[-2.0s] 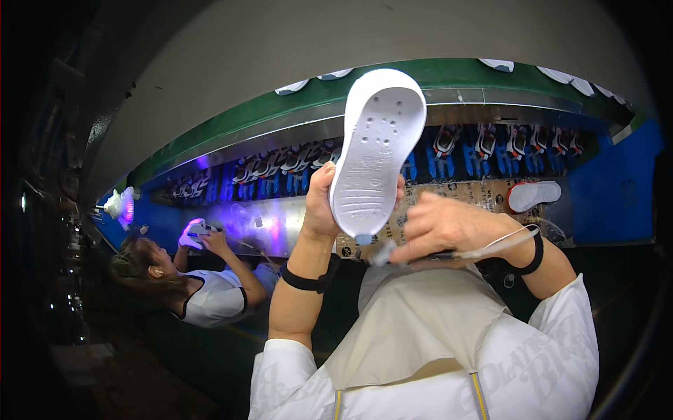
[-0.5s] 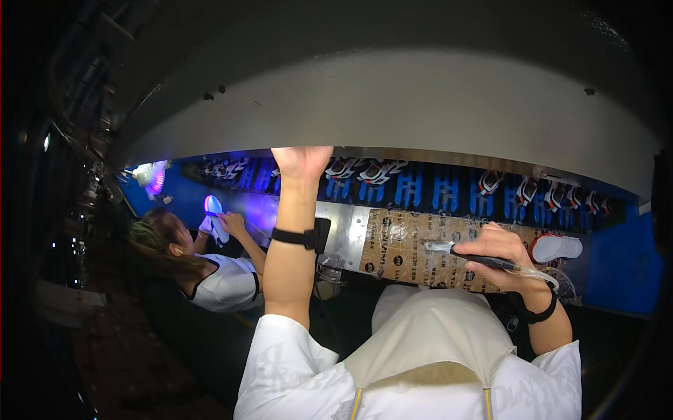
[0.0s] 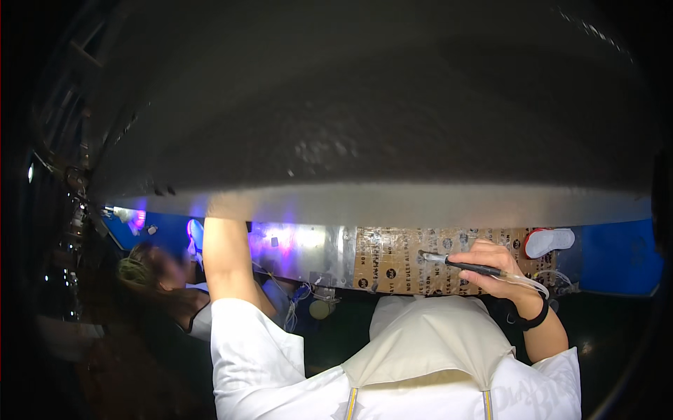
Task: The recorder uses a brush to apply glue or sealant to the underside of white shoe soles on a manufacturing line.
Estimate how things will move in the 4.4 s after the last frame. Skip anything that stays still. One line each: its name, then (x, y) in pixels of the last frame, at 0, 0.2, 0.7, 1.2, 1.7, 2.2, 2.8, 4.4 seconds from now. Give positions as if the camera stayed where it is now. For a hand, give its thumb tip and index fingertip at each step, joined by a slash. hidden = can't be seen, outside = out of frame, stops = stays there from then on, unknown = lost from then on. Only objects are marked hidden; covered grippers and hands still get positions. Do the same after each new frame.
black glue brush with feed tube: (465, 266) (463, 265) (468, 256) (490, 249) (488, 243) (508, 248) (529, 266) (493, 281)
white shoe sole: hidden hidden (239, 199) (401, 271) (450, 261) (453, 245) (484, 192) (432, 220)
left hand: (200, 138)/(219, 125) (196, 139)/(213, 127) (204, 219)/(218, 195) (367, 250)/(409, 242) (411, 235)/(453, 218) (428, 218)/(461, 204) (464, 172)/(495, 161) (367, 186)/(452, 181)
right hand: (460, 276)/(453, 259) (458, 277)/(452, 259) (464, 265)/(460, 249) (483, 257)/(475, 248) (488, 249)/(482, 233) (493, 259)/(489, 241) (513, 280)/(512, 266) (484, 291)/(479, 277)

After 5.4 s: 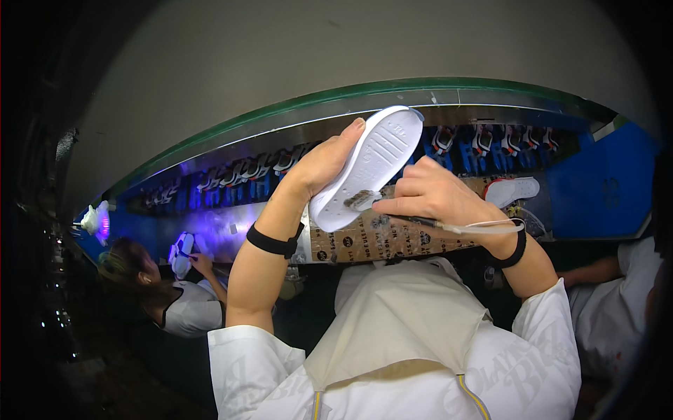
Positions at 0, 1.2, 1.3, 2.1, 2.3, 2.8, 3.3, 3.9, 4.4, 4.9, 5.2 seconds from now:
black glue brush with feed tube: (405, 215) (400, 236) (399, 234) (371, 216) (385, 254) (364, 201) (350, 247) (358, 262) (369, 272) (371, 270) (396, 251)
white shoe sole: (368, 168) (323, 226) (325, 230) (354, 197) (344, 199) (342, 208) (324, 193) (292, 190) (292, 172) (325, 177) (316, 216)
left hand: (358, 121)/(378, 140) (276, 217)/(313, 213) (284, 221)/(321, 220) (336, 208)/(361, 193) (325, 207)/(358, 192) (327, 217)/(357, 199) (308, 214)/(337, 191) (265, 203)/(321, 181) (258, 192)/(318, 166) (292, 177)/(338, 177) (287, 214)/(328, 204)
right hand: (401, 222)/(379, 210) (392, 246)/(382, 236) (392, 244)/(382, 234) (369, 223)/(364, 212) (377, 255)/(370, 246) (353, 203)/(343, 185) (347, 244)/(330, 234) (359, 270)/(339, 258) (369, 276)/(344, 271) (365, 278)/(347, 269) (392, 268)/(378, 253)

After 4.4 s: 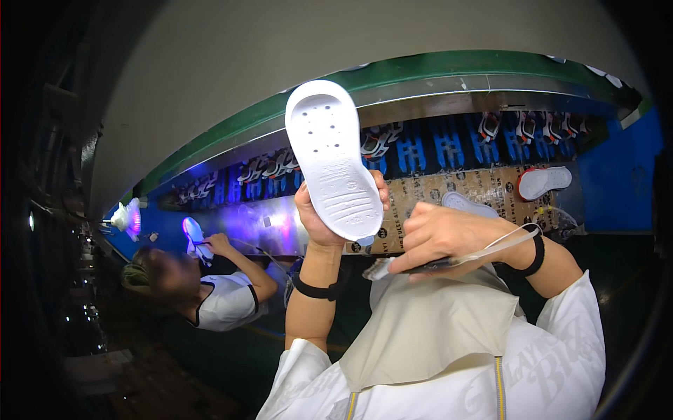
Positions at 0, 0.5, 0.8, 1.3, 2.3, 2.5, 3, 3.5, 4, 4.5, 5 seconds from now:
black glue brush with feed tube: (415, 266) (418, 264) (444, 243) (488, 199) (529, 189) (512, 185) (426, 181) (396, 240) (403, 253) (410, 244) (411, 233)
white shoe sole: (332, 161) (367, 165) (357, 206) hidden hidden hidden hidden hidden hidden hidden hidden
white shoe sole: (469, 207) (469, 207) (469, 207) (469, 207) (458, 209) (429, 187) (395, 211) (371, 216) (337, 205) (367, 209) (364, 210)
left hand: (297, 183)/(360, 153) (332, 166)/(380, 165) (326, 206)/(369, 194) (259, 142)/(290, 129) (444, 218)/(444, 202) (426, 205)/(428, 187) (344, 189)/(400, 176) (335, 190)/(369, 173) (308, 174)/(362, 169) (376, 155)/(408, 171) (383, 163)/(395, 188)
right hand: (415, 270)/(390, 264) (411, 272)/(392, 263) (439, 261)/(425, 245) (479, 212)/(475, 189) (524, 194)/(521, 180) (505, 191)/(501, 177) (421, 188)/(413, 174) (396, 245)/(382, 234) (396, 265)/(380, 253) (407, 256)/(389, 248) (409, 247)/(392, 237)

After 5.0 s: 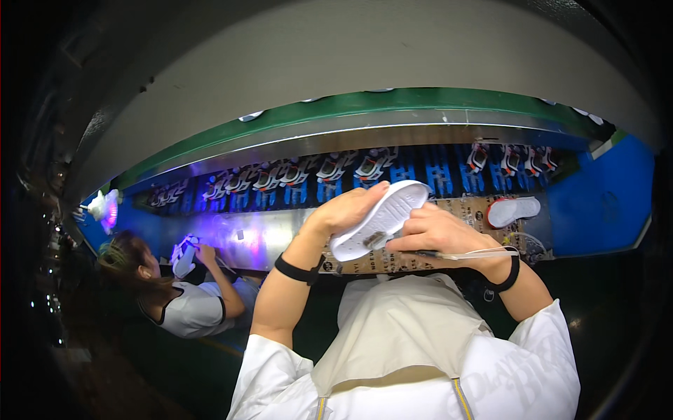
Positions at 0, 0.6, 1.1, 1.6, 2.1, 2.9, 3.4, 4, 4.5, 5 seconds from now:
black glue brush with feed tube: (410, 249) (414, 231) (404, 203) (391, 216) (379, 277) (400, 289) (464, 311) (454, 260) (420, 246) (421, 247)
white shoe sole: (380, 220) (353, 259) (383, 227) (382, 221) (357, 206) (387, 194) (494, 110) hidden hidden hidden
left hand: (384, 183)/(390, 209) (320, 244)/(350, 252) (360, 233)/(387, 224) (348, 223)/(377, 210) (320, 212)/(355, 198) (332, 187)/(374, 183) (455, 82)/(493, 109) (226, 125)/(218, 124) (221, 133)/(214, 132) (208, 127)/(201, 125)
right hand: (407, 262)/(392, 252) (411, 239)/(403, 227) (397, 208)/(395, 198) (385, 224)/(379, 207) (376, 280)/(361, 271) (399, 303)/(384, 292) (457, 329)/(446, 308) (448, 279)/(439, 254) (416, 260)/(405, 241) (418, 261)/(407, 241)

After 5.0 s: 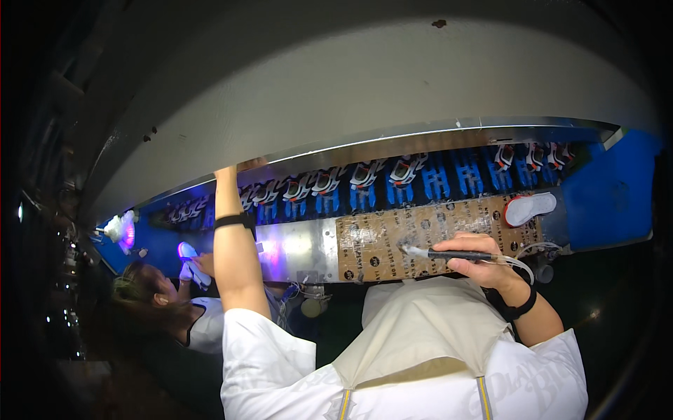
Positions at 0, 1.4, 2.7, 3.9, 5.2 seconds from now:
black glue brush with feed tube: (450, 254) (417, 254) (407, 253) (432, 262) (405, 241)
white shoe sole: hidden (380, 231) (339, 214) (399, 212) (361, 263)
left hand: (225, 141)/(218, 139) (341, 218)/(374, 200) (297, 205)/(347, 180) (396, 172)/(407, 197) (331, 262)/(363, 261)
right hand: (447, 268)/(436, 249) (416, 260)/(407, 251) (403, 272)/(388, 259) (425, 269)/(406, 263) (403, 247)/(397, 243)

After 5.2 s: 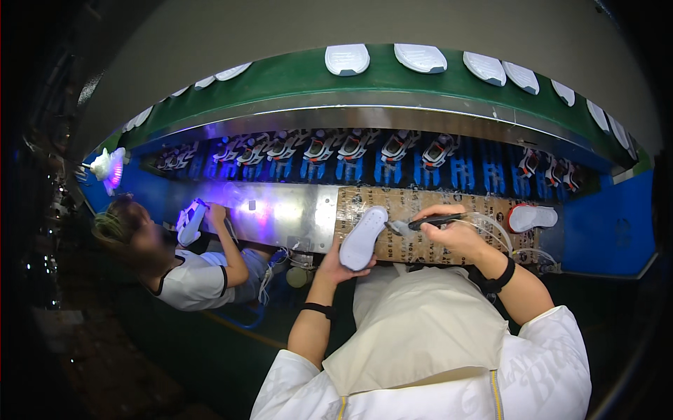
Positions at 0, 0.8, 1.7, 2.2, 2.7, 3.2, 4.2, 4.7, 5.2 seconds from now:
black glue brush with feed tube: (426, 222) (421, 219) (407, 227) (401, 236) (409, 246) (420, 241) (434, 222) (436, 230) (427, 235)
white shoe sole: (363, 238) (378, 196) (374, 186) (358, 176) (336, 157) (398, 165) (375, 210) (287, 117) hidden
left hand: (331, 233)/(365, 237) (353, 206)/(389, 192) (352, 203)/(389, 185) (328, 194)/(368, 171) (305, 173)/(370, 161) (353, 162)/(391, 167) (347, 200)/(377, 211) (262, 109)/(312, 98) (289, 86)/(284, 74)
right hand: (424, 228)/(417, 223) (414, 226)/(410, 212) (398, 222)/(386, 208) (394, 249)/(382, 239) (404, 273)/(385, 258) (414, 261)/(396, 247) (428, 240)/(415, 227) (426, 241)/(421, 221) (418, 245)/(413, 227)

